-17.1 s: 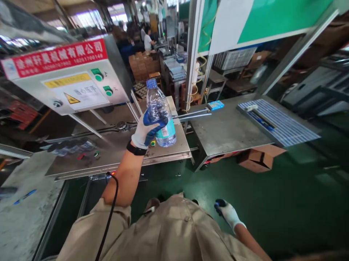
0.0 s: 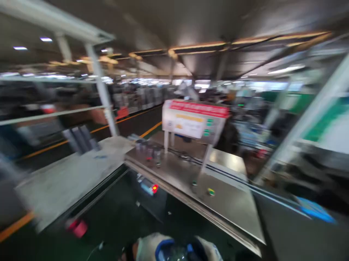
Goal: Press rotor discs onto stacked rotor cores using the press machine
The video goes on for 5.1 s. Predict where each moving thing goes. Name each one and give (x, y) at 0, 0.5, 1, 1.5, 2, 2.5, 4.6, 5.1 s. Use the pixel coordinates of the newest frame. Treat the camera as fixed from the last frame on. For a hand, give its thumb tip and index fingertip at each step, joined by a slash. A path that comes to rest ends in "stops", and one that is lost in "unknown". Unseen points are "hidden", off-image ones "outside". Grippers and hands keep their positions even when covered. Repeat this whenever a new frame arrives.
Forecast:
clear plastic water bottle: (174, 254) (152, 239) (135, 250) (96, 237) (43, 227) (7, 233) outside outside
left hand: outside/(185, 238) outside/(137, 234) outside/(113, 253) outside/(62, 241) outside outside unknown

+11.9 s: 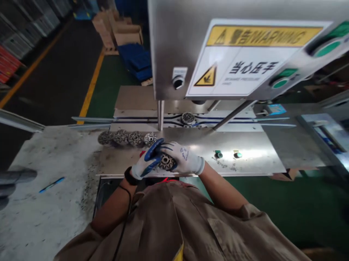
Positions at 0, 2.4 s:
slotted metal rotor core: (167, 161) (153, 146)
left hand: (163, 156)/(162, 140) (155, 174)/(152, 163)
right hand: (166, 167)/(159, 147) (199, 161)/(202, 149)

